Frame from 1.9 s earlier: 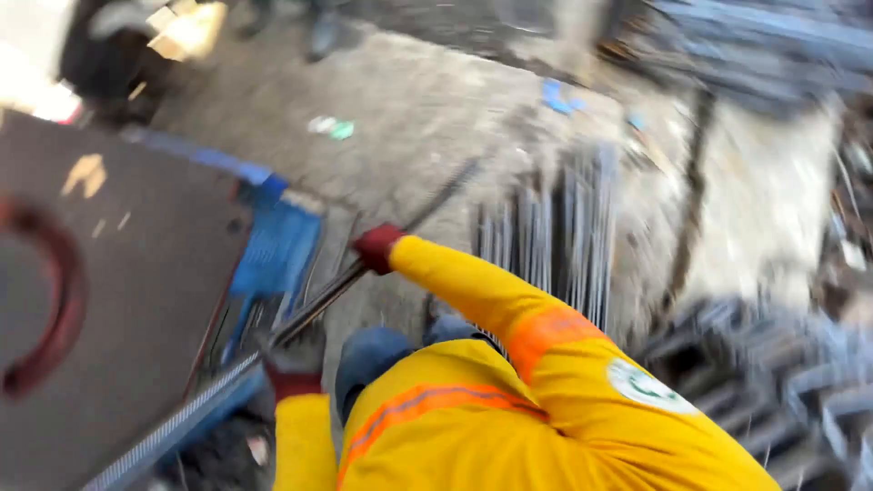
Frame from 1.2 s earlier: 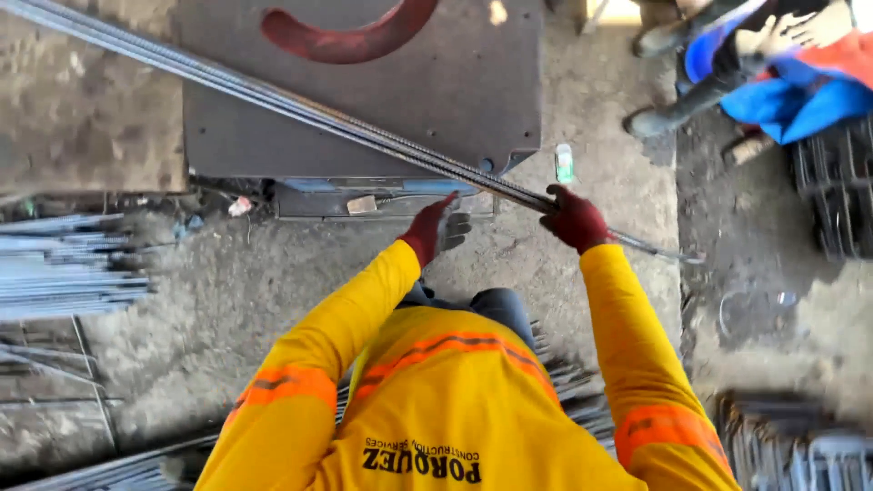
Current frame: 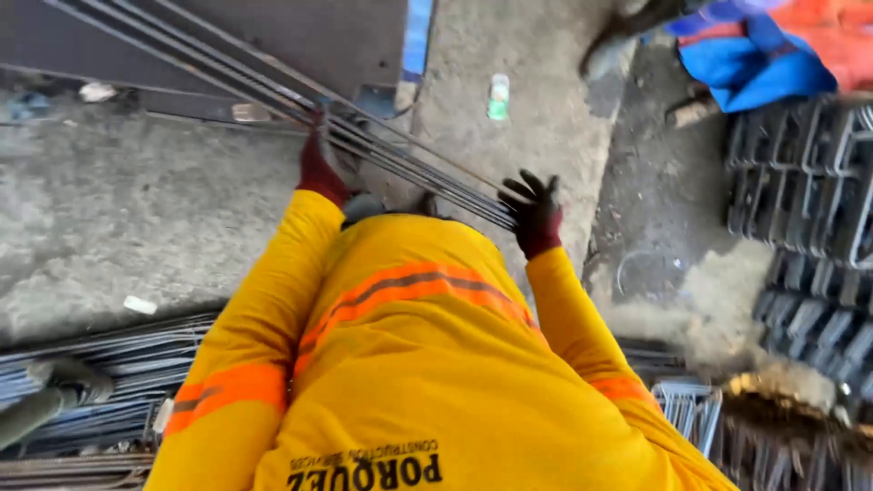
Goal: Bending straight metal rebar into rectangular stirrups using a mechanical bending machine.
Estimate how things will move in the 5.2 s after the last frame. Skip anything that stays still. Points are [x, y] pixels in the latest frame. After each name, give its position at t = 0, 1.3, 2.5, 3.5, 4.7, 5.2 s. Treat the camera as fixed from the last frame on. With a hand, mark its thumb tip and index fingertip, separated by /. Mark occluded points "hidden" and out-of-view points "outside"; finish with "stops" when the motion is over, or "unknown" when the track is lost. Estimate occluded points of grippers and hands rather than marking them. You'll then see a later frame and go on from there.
bundle of ribbed steel rebar rods: [252, 85] [209, 64] [186, 61] [182, 43] [188, 45] [176, 40]
left hand: [322, 114]/[349, 107] [337, 109]/[345, 122] [319, 121]/[319, 147] [324, 130]/[329, 130] [312, 115]/[316, 151] [315, 111]/[326, 122]
right hand: [557, 177]/[522, 173] [461, 179]/[464, 173] [456, 197]/[459, 206] [461, 189]/[465, 198] [463, 187]/[468, 190] [456, 194]/[463, 203]

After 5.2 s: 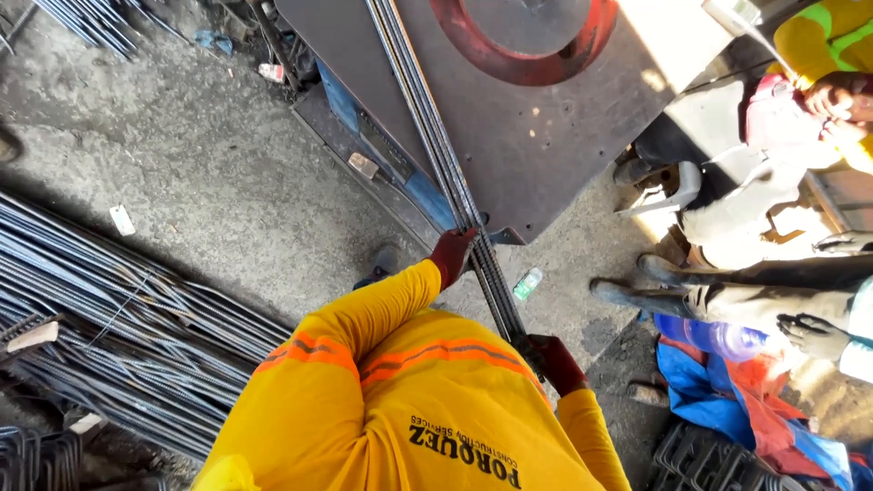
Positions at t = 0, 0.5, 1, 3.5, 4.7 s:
bundle of ribbed steel rebar rods: [431, 130] [418, 104] [417, 103] [563, 40] [586, 40]
left hand: [479, 227]/[467, 233] [474, 225]/[469, 233] [469, 222]/[462, 231] [598, 58]/[582, 73] [467, 120]/[466, 116]
right hand: [519, 344]/[515, 353] [510, 299]/[507, 305] [505, 292]/[502, 287] [728, 281]/[714, 278] [722, 228]/[734, 238]

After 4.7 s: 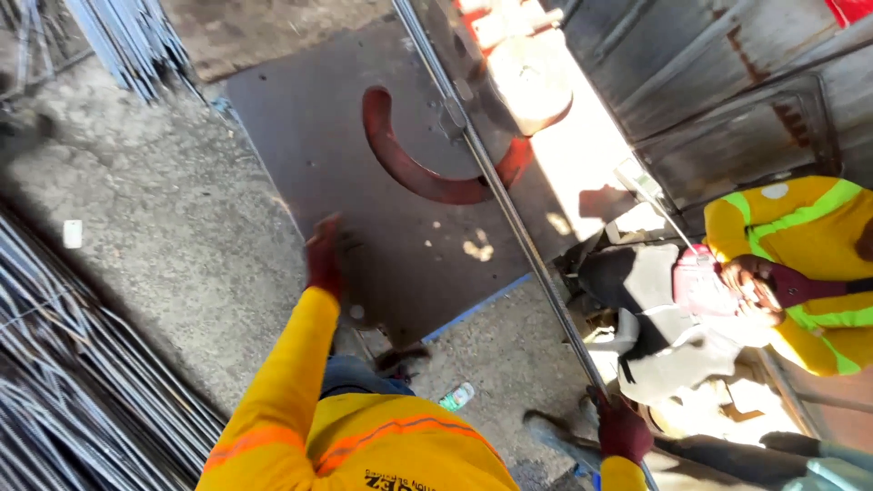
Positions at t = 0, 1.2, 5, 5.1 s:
bundle of ribbed steel rebar rods: [491, 177] [505, 220] [524, 262] [522, 260]
left hand: [335, 219]/[341, 216] [213, 359]/[204, 371] [311, 120]/[274, 92] [304, 109]/[265, 83]
right hand: [593, 387]/[612, 401] [588, 405]/[596, 406] [558, 382]/[579, 395] [558, 380]/[578, 395]

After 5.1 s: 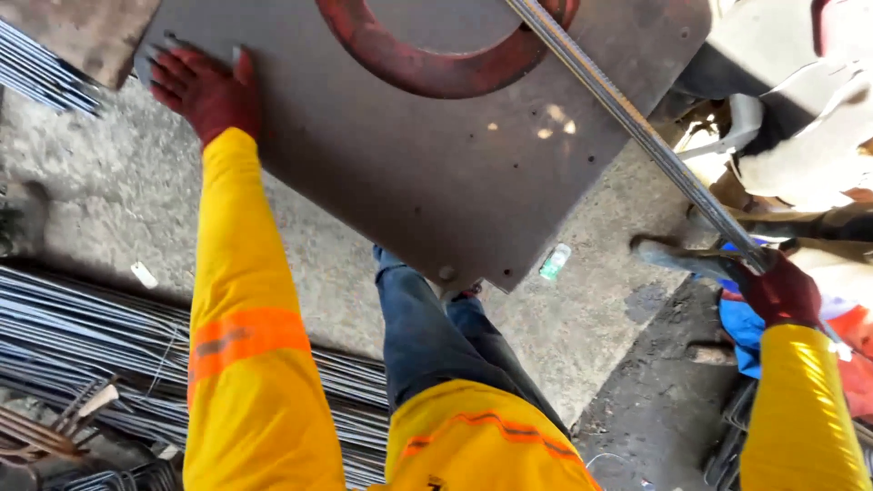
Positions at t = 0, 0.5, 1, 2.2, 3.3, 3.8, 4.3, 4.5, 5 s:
bundle of ribbed steel rebar rods: [621, 113] [606, 93] [597, 80] [595, 78] [626, 122] [665, 158] [658, 155] [663, 154] [604, 99]
left hand: [256, 53]/[187, 43] [609, 248]/[612, 197] [591, 262]/[586, 222] outside [493, 155]/[502, 168] [512, 253]/[491, 212] [524, 191]/[513, 157] [502, 224]/[497, 196] [324, 263]/[292, 252]
right hand: [720, 255]/[745, 257] [726, 255]/[757, 250] [721, 263]/[755, 264] [705, 246]/[744, 256] [722, 259]/[756, 257] [720, 258]/[757, 260] [723, 266]/[764, 257] [728, 270]/[763, 253] [728, 275]/[755, 272]

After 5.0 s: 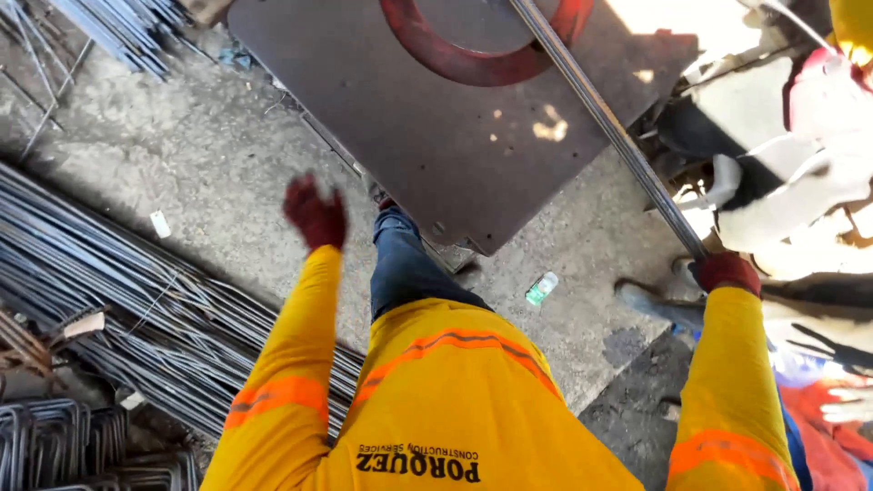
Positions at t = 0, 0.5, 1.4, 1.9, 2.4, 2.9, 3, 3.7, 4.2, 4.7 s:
bundle of ribbed steel rebar rods: [595, 106] [588, 100] [557, 66] [523, 47] [501, 4] outside outside outside outside outside
left hand: [339, 198]/[315, 184] [279, 331]/[274, 368] [281, 320]/[284, 308] [135, 38]/[102, 42] outside outside outside outside outside outside
right hand: [686, 266]/[710, 271] [686, 263]/[703, 267] [683, 256]/[710, 266] [545, 305]/[552, 324] [361, 274]/[363, 291] [214, 180]/[220, 187] [197, 172]/[205, 176] [223, 185]/[222, 207] [227, 185]/[221, 199] [231, 177]/[231, 186]

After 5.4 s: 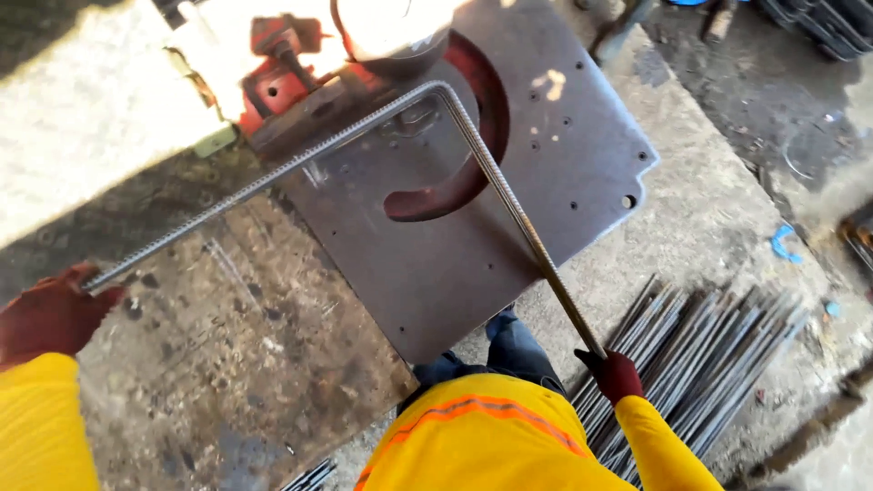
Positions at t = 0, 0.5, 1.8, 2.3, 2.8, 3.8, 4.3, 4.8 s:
bundle of ribbed steel rebar rods: [436, 86] [434, 96] [318, 176] [323, 187] [344, 301] [311, 226] [297, 232] [294, 221]
left hand: [113, 286]/[91, 268] [304, 392]/[293, 410] [469, 430]/[478, 447] [470, 446]/[477, 454] [488, 485]/[481, 489] outside outside outside/[517, 488]
right hand: [578, 353]/[591, 365] [688, 238]/[710, 239] [581, 20]/outside unknown

